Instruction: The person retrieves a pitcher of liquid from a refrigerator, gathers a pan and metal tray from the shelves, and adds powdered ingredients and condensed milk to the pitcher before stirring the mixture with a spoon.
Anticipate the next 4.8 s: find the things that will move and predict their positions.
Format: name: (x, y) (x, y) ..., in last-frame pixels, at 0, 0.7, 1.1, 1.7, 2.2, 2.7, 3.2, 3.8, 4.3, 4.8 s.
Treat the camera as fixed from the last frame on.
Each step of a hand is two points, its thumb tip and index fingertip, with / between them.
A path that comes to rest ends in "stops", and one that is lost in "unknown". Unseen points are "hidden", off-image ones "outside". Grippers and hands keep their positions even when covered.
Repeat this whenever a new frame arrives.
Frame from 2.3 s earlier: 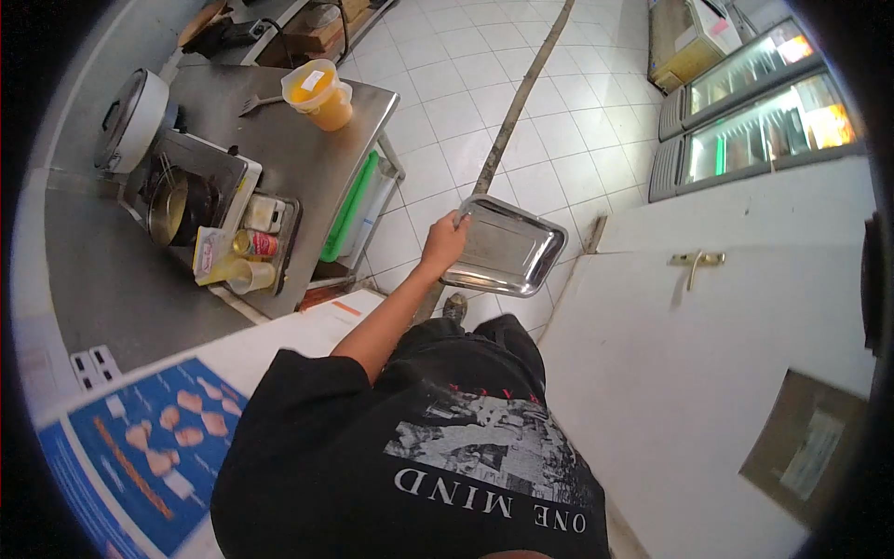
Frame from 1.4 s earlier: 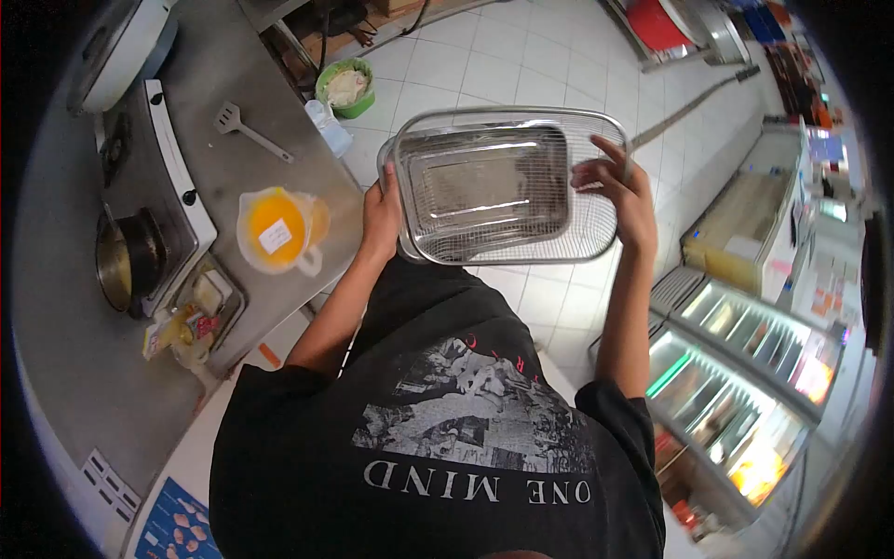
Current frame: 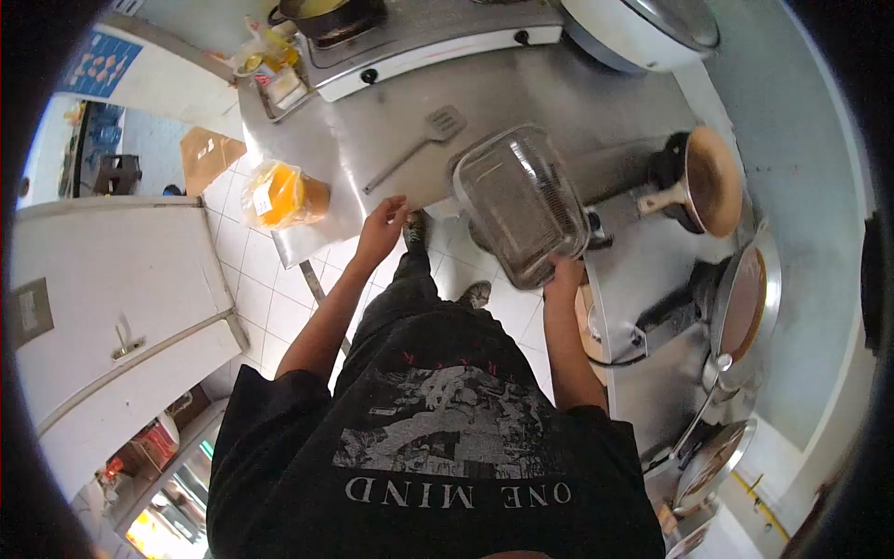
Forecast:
rectangular steel tray: (517, 207) (500, 103) stops
wire mesh basket: (521, 204) (501, 102) stops
clear plastic wrap with label: (270, 196) (270, 196) (269, 198) (238, 203) (156, 172) (207, 264) (365, 268) hidden hidden hidden
left hand: (406, 208)/(406, 200) (247, 249)/(259, 248) (300, 219)/(309, 212) (276, 230)/(284, 230) (187, 234)/(203, 226) (238, 254)/(258, 274) (364, 257)/(386, 267) (360, 278)/(360, 276) (251, 261)/(240, 255) (267, 232)/(233, 185)
right hand: (554, 249)/(561, 241) (519, 153)/(526, 155) (314, 211)/(317, 213) (289, 194)/(288, 202) (178, 153)/(189, 155) (272, 237)/(274, 230) (366, 286)/(371, 265) (500, 237)/(509, 232) (396, 191)/(385, 179) (373, 189)/(364, 179)

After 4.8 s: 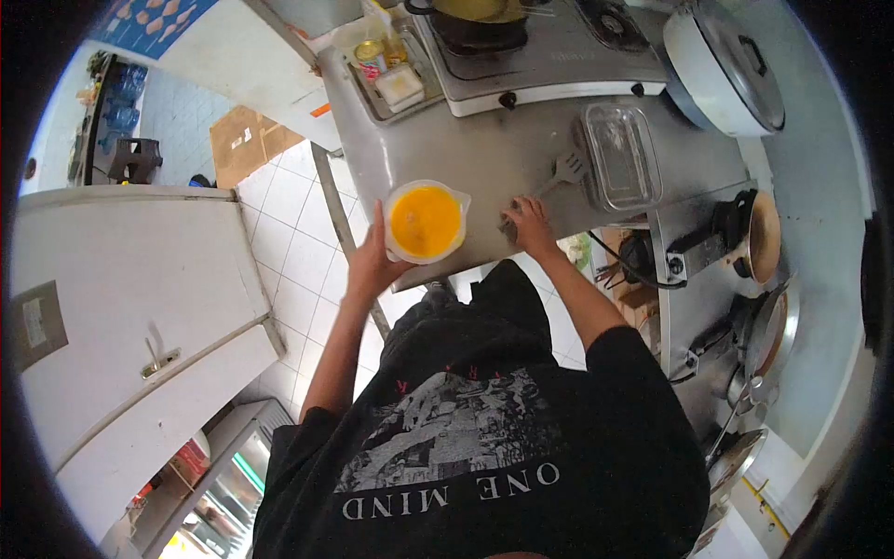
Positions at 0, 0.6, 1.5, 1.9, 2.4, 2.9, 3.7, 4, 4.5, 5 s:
plastic pitcher of orange liquid: (425, 222) (436, 208) (444, 207) stops
square container of white powder: (398, 88) (398, 88) (402, 136) (414, 154) (416, 159) (416, 159) (421, 157) (418, 159) (387, 138) (410, 170)
clear square lid: (398, 85) (398, 85) (402, 135) (414, 153) (377, 135) (369, 153) stops
cream measuring spoon: hidden hidden hidden hidden hidden hidden (413, 139) (412, 136) (373, 117) (408, 147)
left hand: (420, 264)/(376, 201) (457, 235)/(391, 230) (362, 218)/(361, 214) (394, 161)/(394, 160) (351, 144)/(354, 145) (359, 169)/(360, 174) (419, 171)/(391, 129) (414, 173)/(391, 136) (386, 154)/(344, 111) (417, 190)/(368, 141)
right hand: (517, 224)/(508, 212) (416, 92)/(412, 77) (415, 152)/(404, 116) (421, 144)/(418, 121) (395, 114)/(395, 104) (411, 154)/(419, 147) (418, 138)/(420, 134) (417, 145)/(413, 138) (382, 122)/(372, 110) (415, 131)/(412, 135)

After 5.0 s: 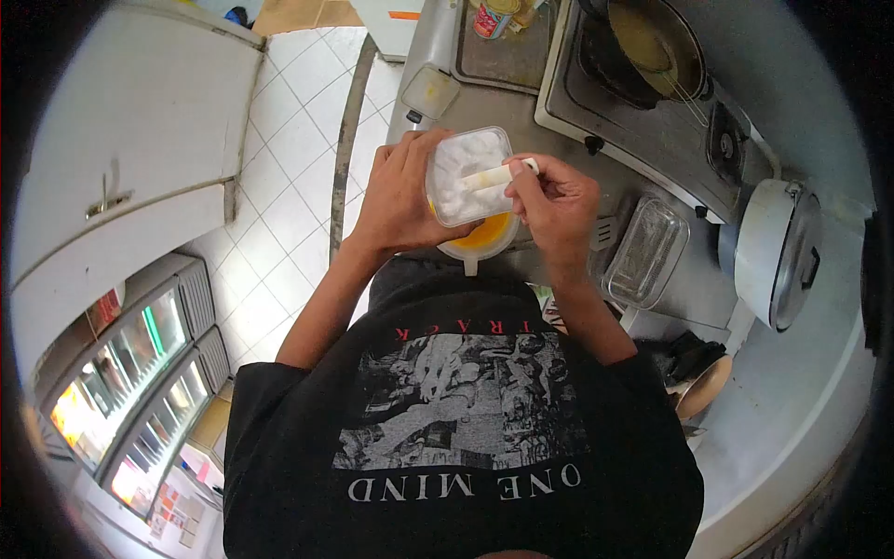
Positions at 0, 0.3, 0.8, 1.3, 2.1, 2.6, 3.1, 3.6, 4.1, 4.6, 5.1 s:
square container of white powder: (469, 176) (414, 206) (414, 216) (391, 205) (411, 226) (354, 214) (417, 221) (423, 216) (417, 212) (417, 150) (486, 79)
cream measuring spoon: (493, 176) (516, 206) (447, 231) (483, 212) (430, 223) (523, 211) (431, 223) (468, 201) (488, 201) (476, 142) (493, 85)
left hand: (469, 217)/(452, 134) (434, 243)/(380, 186) (422, 257)/(378, 193) (394, 249)/(359, 179) (411, 270)/(383, 196) (369, 252)/(323, 191) (422, 267)/(394, 190) (423, 263)/(394, 185) (420, 254)/(386, 180) (428, 191)/(391, 120) (484, 108)/(470, 53)
right hand: (514, 168)/(505, 165) (541, 201)/(533, 197) (457, 260)/(453, 246) (502, 212)/(490, 208) (431, 230)/(430, 230) (530, 216)/(531, 208) (428, 249)/(427, 239) (485, 212)/(479, 206) (520, 212)/(507, 207) (499, 142)/(493, 134) (517, 69)/(516, 63)

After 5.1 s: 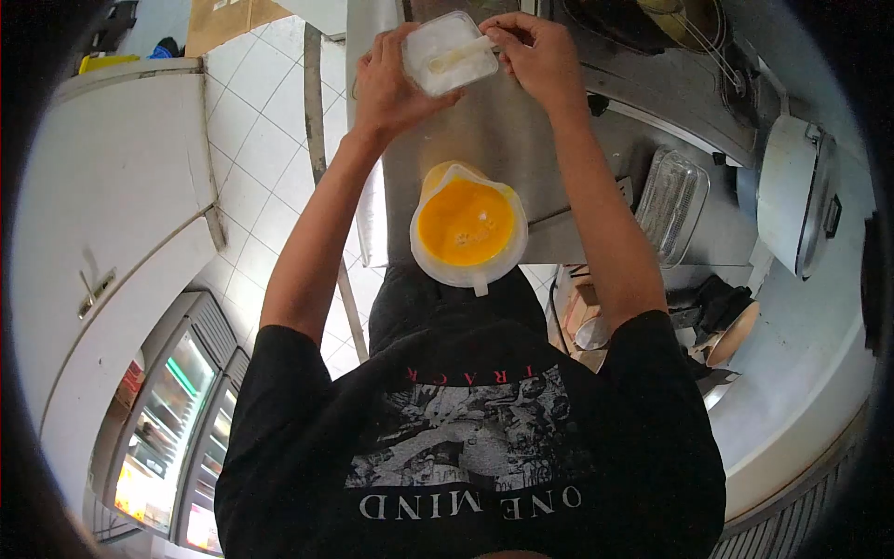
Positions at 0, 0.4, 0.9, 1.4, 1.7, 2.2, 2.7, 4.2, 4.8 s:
square container of white powder: (448, 53) (464, 29) (468, 11) (462, 8) (462, 8) (462, 8) (451, 12) (458, 20) (458, 20)
clear square lid: (385, 86) (385, 86) (385, 86) (389, 79) (411, 80) outside (451, 6) (459, 17) (459, 17)
cream measuring spoon: (460, 55) (458, 31) (463, 12) (463, 12) (463, 12) hidden hidden hidden hidden
red tin can with gold rim: outside outside outside outside outside outside outside outside (572, 210)
round metal can lid: hidden hidden hidden hidden hidden hidden hidden outside (590, 234)
left hand: (455, 92)/(418, 27) (470, 65)/outside (473, 43)/outside (378, 97)/(355, 75) (393, 89)/(388, 72) (434, 6)/(425, 6) (422, 5)/(411, 4) (293, 225)/(301, 205) (338, 317)/(344, 281)
right hand: (487, 35)/(483, 26) outside (501, 34)/(502, 26) (413, 84)/(422, 71) (427, 69)/(430, 66) outside (489, 13)/(502, 11) outside (570, 242)/(605, 213)

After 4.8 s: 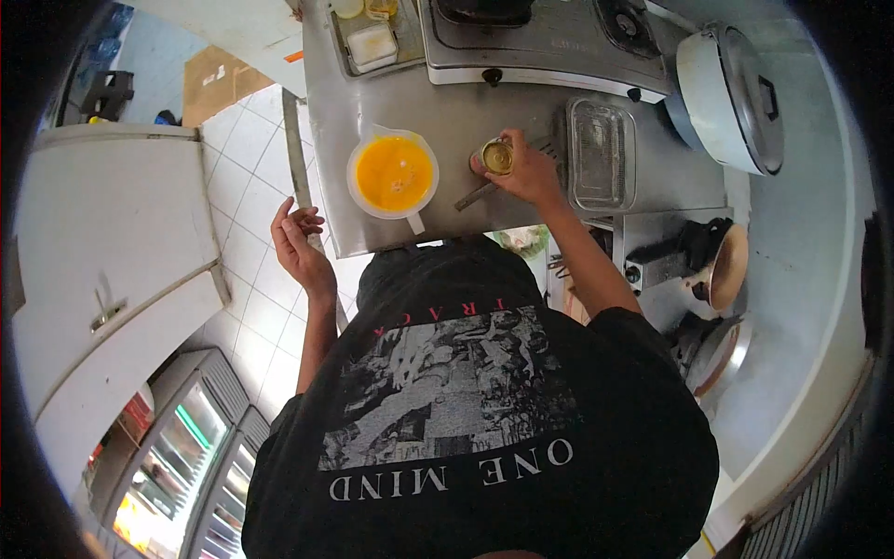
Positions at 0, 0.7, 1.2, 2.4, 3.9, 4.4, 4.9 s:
red tin can with gold rim: (492, 158) (488, 161) (488, 161) (497, 171) (332, 232) (355, 239) (353, 236)
round metal can lid: (497, 157) (514, 163) (499, 137) stops
translucent blue measuring spoon: hidden (490, 153) (490, 153) (507, 161) (382, 168) (363, 199) (345, 229)
left hand: (286, 222)/(293, 200) (421, 240)/(423, 216) (423, 247)/(425, 221) (516, 185)/(498, 151) (350, 255)/(319, 212) (365, 265)/(339, 217) (364, 263)/(336, 213)
right hand: (486, 171)/(506, 138) (517, 172)/(521, 165) (515, 122)/(518, 124) (520, 167)/(519, 160) (406, 142)/(404, 135) (353, 267)/(347, 262) (346, 258)/(342, 248)

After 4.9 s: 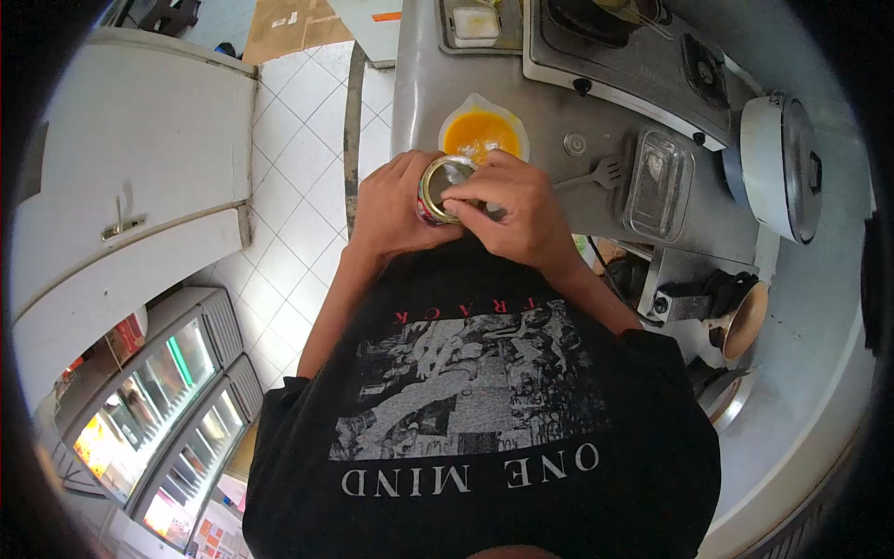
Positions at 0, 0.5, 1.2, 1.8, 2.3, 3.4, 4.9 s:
red tin can with gold rim: (447, 191) (433, 186) (441, 189) (418, 188) (388, 195) (405, 199) (425, 201)
translucent blue measuring spoon: (457, 177) (484, 153) (475, 160) (467, 165) (505, 145) (509, 177) (423, 191)
left hand: (457, 220)/(445, 162) (448, 215)/(428, 161) (450, 218)/(438, 165) (437, 215)/(419, 165) (412, 216)/(388, 175) (424, 223)/(400, 176) (423, 227)/(424, 170)
right hand: (458, 204)/(457, 193) (525, 129)/(520, 122) (449, 197)/(442, 187) (500, 138)/(495, 132) (519, 138)/(522, 133) (529, 204)/(519, 195) (437, 196)/(438, 177)

